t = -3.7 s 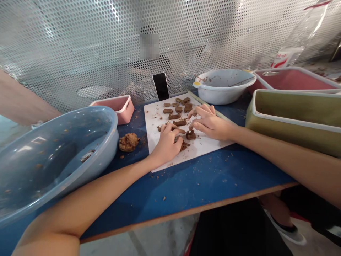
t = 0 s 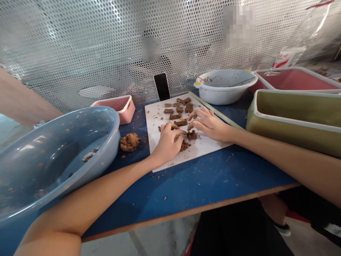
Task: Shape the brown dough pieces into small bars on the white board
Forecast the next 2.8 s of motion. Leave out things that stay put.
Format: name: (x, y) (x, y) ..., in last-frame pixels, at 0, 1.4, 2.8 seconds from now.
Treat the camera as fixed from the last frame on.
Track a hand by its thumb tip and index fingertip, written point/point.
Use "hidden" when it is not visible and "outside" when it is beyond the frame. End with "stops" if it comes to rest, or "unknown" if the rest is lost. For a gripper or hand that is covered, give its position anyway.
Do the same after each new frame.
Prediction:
left hand: (180, 135)/(188, 136) (179, 135)/(187, 135) (171, 132)/(180, 136)
right hand: (192, 123)/(190, 131) (192, 127)/(191, 134) (201, 105)/(193, 116)

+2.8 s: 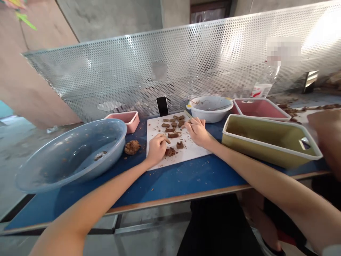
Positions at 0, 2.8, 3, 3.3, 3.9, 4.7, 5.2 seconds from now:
right hand: (185, 124)/(181, 131) (136, 180)/(125, 167) (163, 150)/(155, 142) (181, 132)/(177, 126) (180, 148)/(181, 140) (180, 149)/(181, 144) (180, 149)/(182, 145)

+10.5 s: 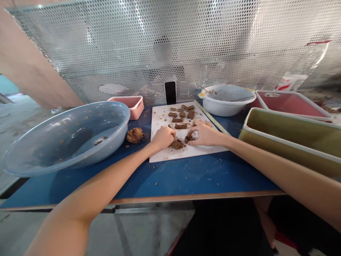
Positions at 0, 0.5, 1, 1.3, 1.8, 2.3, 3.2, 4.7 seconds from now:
small brown dough lump: (189, 139) (189, 140) (190, 143) (191, 146) (193, 150) (194, 151) (194, 152) (196, 157)
right hand: (186, 144)/(187, 140) (188, 146)/(188, 142) (189, 149)/(189, 144) (190, 152)/(190, 148) (192, 155)/(191, 151) (193, 157)/(192, 153) (194, 159)/(192, 152) (194, 161)/(195, 157)

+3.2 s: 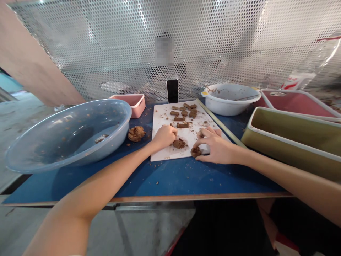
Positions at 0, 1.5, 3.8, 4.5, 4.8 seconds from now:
small brown dough lump: (196, 151) (198, 156) (198, 163) stops
left hand: (171, 138)/(173, 141) (171, 138)/(173, 141) (186, 148)/(197, 137) (182, 148)/(193, 135) (183, 147)/(194, 135)
right hand: (195, 158)/(194, 151) (196, 161)/(196, 156) (268, 123)/(261, 119) (213, 183)/(197, 158) (209, 180)/(197, 161)

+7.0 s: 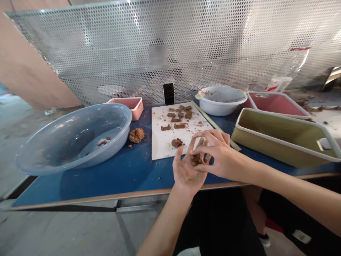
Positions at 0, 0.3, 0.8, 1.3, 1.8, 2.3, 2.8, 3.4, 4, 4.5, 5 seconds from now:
small brown dough lump: (196, 159) (196, 159) (200, 163) (200, 163) (200, 163) (200, 163) (200, 164) (202, 166) (204, 168) (203, 167) (202, 165)
left hand: (185, 145)/(195, 136) (184, 145)/(194, 136) (191, 145)/(205, 139) (190, 145)/(203, 138) (190, 145)/(204, 138) (190, 145)/(202, 137) (191, 145)/(202, 138) (194, 146)/(208, 140) (198, 149)/(211, 145) (196, 147)/(212, 147) (193, 147)/(207, 144)
right hand: (196, 163)/(191, 157) (202, 154)/(197, 152) (206, 156)/(200, 159) (203, 159)/(200, 160) (203, 158)/(201, 159) (203, 157)/(200, 160) (205, 157)/(201, 160) (210, 158)/(200, 164) (209, 161)/(208, 169) (209, 161)/(203, 160) (206, 160)/(204, 162)

